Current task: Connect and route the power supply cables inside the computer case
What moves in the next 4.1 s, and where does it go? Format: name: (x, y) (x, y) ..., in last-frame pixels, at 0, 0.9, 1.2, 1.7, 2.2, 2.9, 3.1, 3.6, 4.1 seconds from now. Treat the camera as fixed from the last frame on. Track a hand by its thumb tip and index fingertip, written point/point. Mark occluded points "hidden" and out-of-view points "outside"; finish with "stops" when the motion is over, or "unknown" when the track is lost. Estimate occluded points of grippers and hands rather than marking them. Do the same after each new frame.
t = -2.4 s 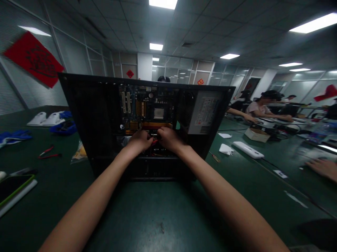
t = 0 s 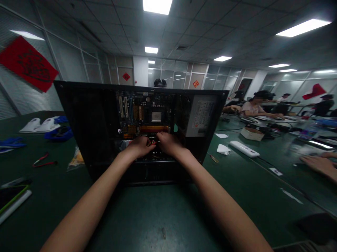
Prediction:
left hand: (155, 146)/(150, 148) (153, 150)/(150, 150) (153, 141)/(152, 141) (152, 134)/(150, 139) (152, 141)/(148, 148) (150, 143)/(148, 150) (150, 143)/(148, 150) stops
right hand: (159, 141)/(157, 140) (194, 173)/(185, 167) (155, 149)/(150, 137) (162, 141)/(160, 142) (164, 140)/(162, 140) (163, 142)/(162, 143) (164, 142)/(162, 143) (162, 141)/(161, 142) (160, 141)/(159, 141)

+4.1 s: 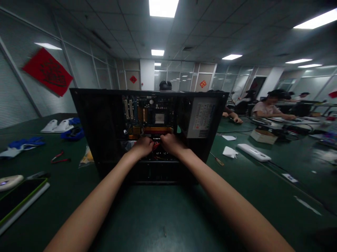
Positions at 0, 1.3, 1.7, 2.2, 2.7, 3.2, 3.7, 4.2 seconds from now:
left hand: (154, 144)/(154, 149) (159, 149)/(154, 148) (158, 149)/(153, 147) (157, 151)/(153, 149) (156, 151)/(153, 152) (156, 150)/(153, 151) (156, 152)/(152, 154) (158, 144)/(150, 152)

